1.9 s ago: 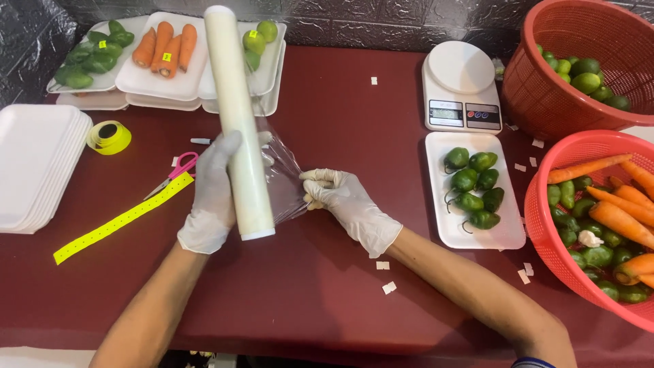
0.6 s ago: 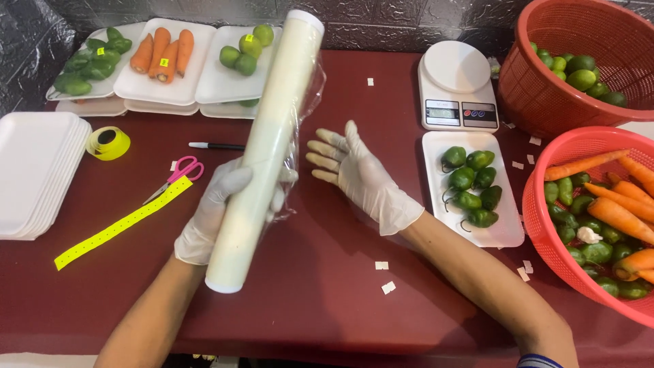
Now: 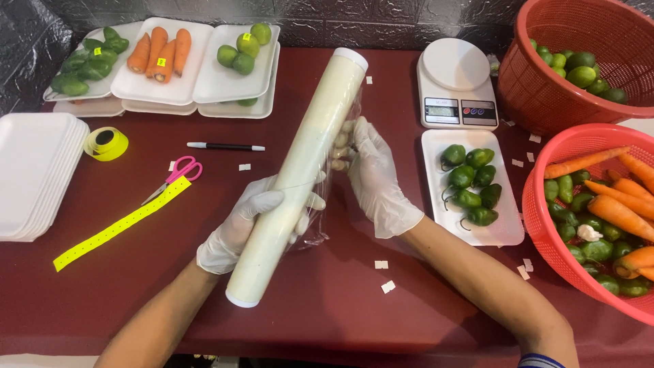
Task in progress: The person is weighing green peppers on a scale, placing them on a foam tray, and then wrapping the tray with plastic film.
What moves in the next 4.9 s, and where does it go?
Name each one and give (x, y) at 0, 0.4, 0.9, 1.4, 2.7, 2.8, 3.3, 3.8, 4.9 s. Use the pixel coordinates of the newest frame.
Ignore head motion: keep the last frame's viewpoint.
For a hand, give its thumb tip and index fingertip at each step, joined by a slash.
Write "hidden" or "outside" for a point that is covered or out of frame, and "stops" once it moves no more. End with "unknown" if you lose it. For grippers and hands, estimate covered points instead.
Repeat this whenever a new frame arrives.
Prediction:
roll of plastic film: (298, 177) (302, 175) (276, 157) (266, 148) (256, 176) (267, 177) (274, 206) stops
left hand: (282, 190)/(312, 189) (312, 211)/(311, 184) (280, 185)/(297, 159) (276, 180)/(289, 147) (261, 180)/(278, 159) (275, 176)/(281, 164) (283, 198)/(265, 197) (283, 199)/(260, 198) (284, 195)/(256, 191)
right hand: (363, 118)/(342, 127) (395, 104)/(383, 114) (413, 90)/(402, 99) (437, 71)/(423, 81) (503, 59)/(493, 77) (482, 70)/(474, 87) (399, 118)/(404, 119) (388, 124)/(397, 123) (391, 262)/(377, 182)

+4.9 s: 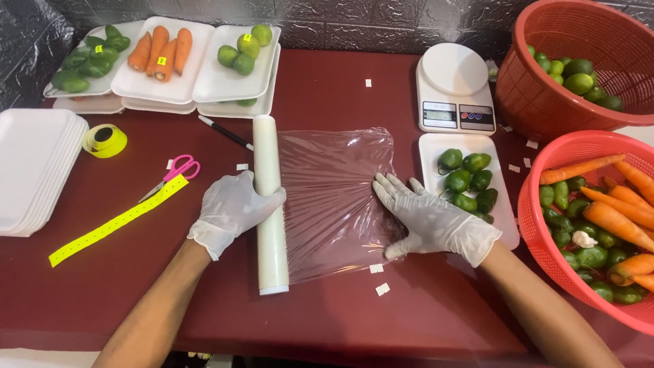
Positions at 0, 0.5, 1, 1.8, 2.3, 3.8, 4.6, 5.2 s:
white foam tray of green peppers: (468, 189) (468, 189) (468, 189) (472, 193) (468, 193) (350, 196) stops
left hand: (282, 195)/(254, 190) (282, 193)/(247, 186) (287, 181)/(242, 184) (420, 138)/(423, 136) (420, 138)/(426, 140) (312, 146)/(314, 139) stops
right hand: (387, 265)/(375, 185) (392, 243)/(400, 177) (458, 249)/(452, 224) (506, 254)/(472, 228) (501, 246)/(468, 227) (390, 243)/(376, 239) (405, 257)/(405, 247) (409, 247)/(410, 233)

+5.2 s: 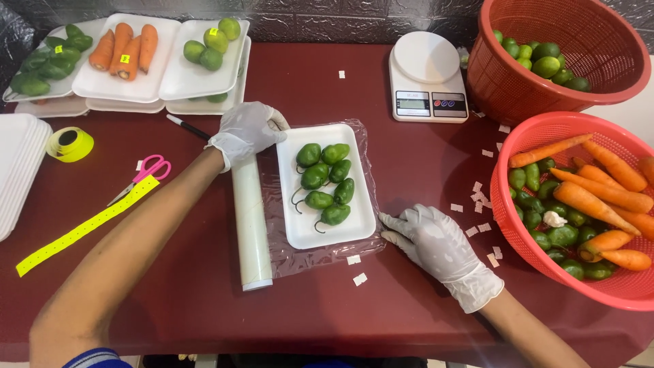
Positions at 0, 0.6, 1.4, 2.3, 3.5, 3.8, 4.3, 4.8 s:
roll of plastic film: (249, 201) (249, 201) (251, 199) (234, 185) (304, 171) (312, 174) (317, 175) (331, 177)
left hand: (283, 138)/(285, 132) (280, 134)/(287, 132) (273, 158)/(237, 114) (247, 162)/(218, 123) (306, 146)/(275, 115) (326, 150)/(290, 122) (334, 155)/(295, 120) (321, 177)/(313, 150)
right hand: (386, 235)/(387, 221) (389, 237)/(387, 215) (324, 209)/(311, 160) (308, 205)/(296, 177) (308, 200)/(300, 161) (312, 190)/(299, 164) (355, 123)/(346, 120) (315, 168)/(336, 137)

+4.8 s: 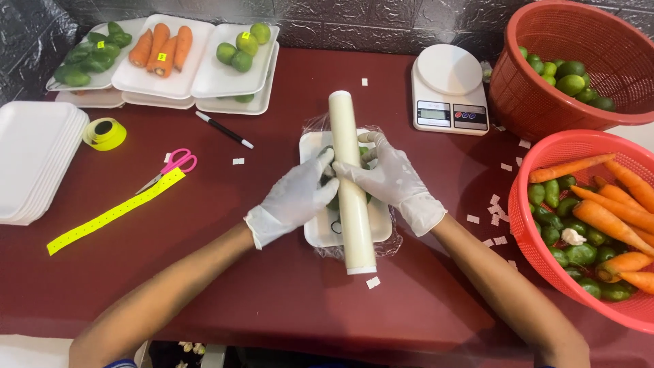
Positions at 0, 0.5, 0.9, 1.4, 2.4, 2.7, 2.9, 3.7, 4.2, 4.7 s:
roll of plastic film: (350, 182) (352, 184) (372, 179) (388, 177) (414, 182) stops
left hand: (341, 181)/(333, 155) (337, 200)/(335, 169) (336, 200)/(337, 163) (336, 201)/(338, 163) (336, 201)/(338, 162) (336, 201)/(338, 162) (336, 202)/(337, 163) (320, 157)/(320, 147) (315, 127)/(325, 114) (311, 134)/(314, 132)
right hand: (336, 172)/(357, 144) (327, 170)/(350, 144) (345, 169)/(369, 144) (368, 145)/(378, 139) (395, 150)/(405, 117) (394, 155)/(403, 120) (395, 155)/(404, 121) (387, 160)/(381, 144) (385, 162)/(380, 147) (385, 167)/(380, 156)

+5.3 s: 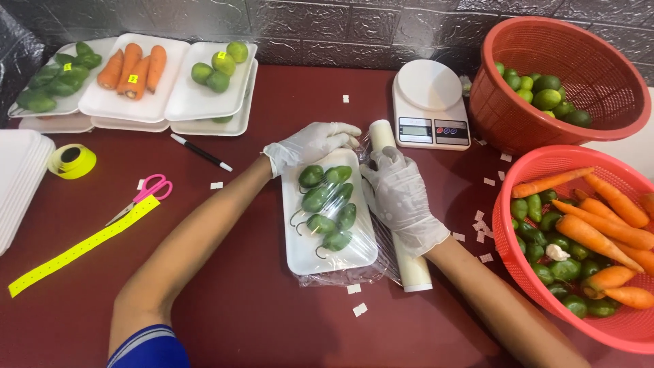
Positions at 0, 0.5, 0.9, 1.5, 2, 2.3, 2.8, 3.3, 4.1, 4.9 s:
left hand: (345, 137)/(362, 133) (349, 163)/(357, 140) (297, 297)/(323, 269) (302, 327)/(328, 285) (340, 325)/(367, 273) (360, 323)/(373, 269) (336, 167)/(350, 155) (355, 169)/(356, 167) (364, 228)/(364, 221) (361, 290)/(374, 273)
right hand: (366, 185)/(365, 173) (368, 187)/(362, 171) (367, 192)/(363, 162) (366, 191)/(362, 169) (368, 193)/(361, 169) (373, 193)/(362, 169) (366, 197)/(363, 171) (369, 204)/(366, 174) (392, 240)/(382, 201) (396, 238)/(384, 202)

